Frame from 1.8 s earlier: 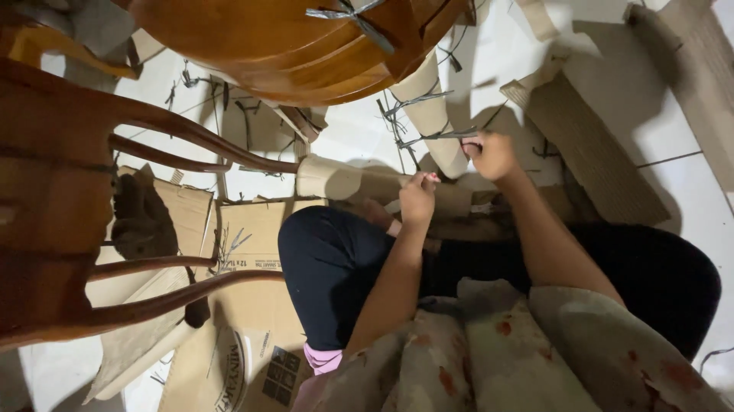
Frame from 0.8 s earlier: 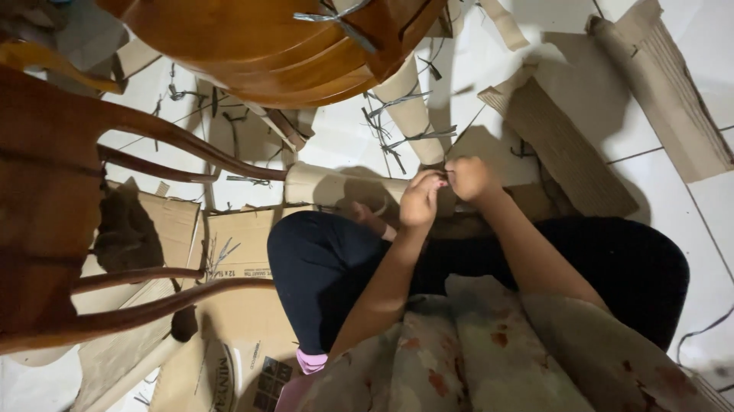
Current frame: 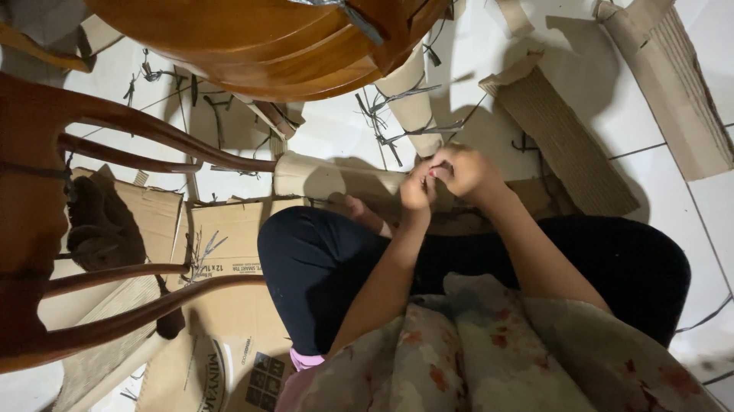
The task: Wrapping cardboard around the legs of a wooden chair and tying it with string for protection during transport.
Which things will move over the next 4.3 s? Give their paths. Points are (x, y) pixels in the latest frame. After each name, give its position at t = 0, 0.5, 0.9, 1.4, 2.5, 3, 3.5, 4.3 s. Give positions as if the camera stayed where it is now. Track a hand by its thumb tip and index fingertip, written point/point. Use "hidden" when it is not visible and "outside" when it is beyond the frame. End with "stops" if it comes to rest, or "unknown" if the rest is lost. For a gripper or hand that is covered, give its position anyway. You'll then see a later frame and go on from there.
left hand: (431, 170)/(435, 163) (432, 164)/(429, 164) (426, 161)/(425, 162) (420, 156)/(413, 155) (433, 168)/(423, 166) (425, 169)/(427, 176) (401, 169)/(406, 174) (401, 169)/(396, 178)
right hand: (430, 172)/(432, 166) (433, 163)/(431, 162) (429, 161)/(432, 164) (425, 172)/(425, 169) (435, 187)/(441, 181) (431, 171)/(437, 171) (441, 165)/(446, 169) (451, 152)/(459, 155)

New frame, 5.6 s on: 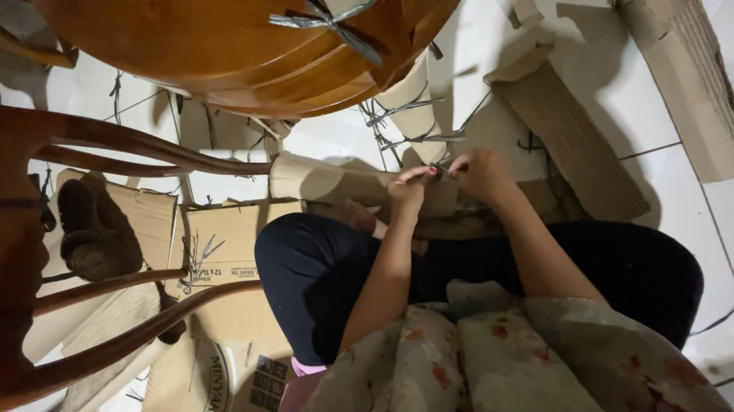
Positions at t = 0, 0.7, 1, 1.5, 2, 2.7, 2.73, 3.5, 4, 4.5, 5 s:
right hand: (449, 173)/(458, 175) (438, 176)/(443, 170) (445, 169)/(437, 167) (429, 171)/(429, 165) (435, 170)/(441, 167) (441, 171)/(439, 165) (442, 171)/(440, 166) (439, 170)/(439, 165) (440, 173)/(440, 170) (439, 174)/(435, 167) (437, 175)/(434, 170)

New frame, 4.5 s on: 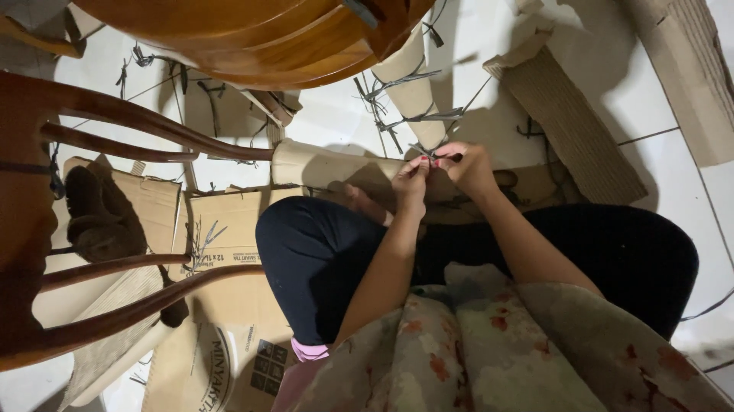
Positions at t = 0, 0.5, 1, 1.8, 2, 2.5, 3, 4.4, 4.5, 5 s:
right hand: (438, 160)/(434, 153) (436, 162)/(433, 156) (438, 153)/(438, 149) (445, 150)/(444, 149) (446, 152)/(443, 151) (442, 145)/(440, 146) (432, 162)/(435, 152) (437, 153)/(438, 155) stops

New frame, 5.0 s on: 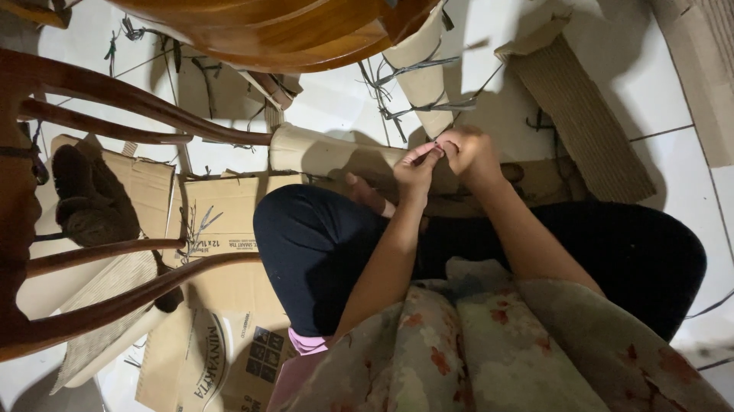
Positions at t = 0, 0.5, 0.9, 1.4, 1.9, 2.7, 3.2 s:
right hand: (440, 141)/(444, 152) (438, 143)/(445, 149) (433, 150)/(433, 147) (440, 149)/(435, 143) (441, 150)/(436, 143) (443, 141)/(444, 135) (434, 151)/(439, 154)

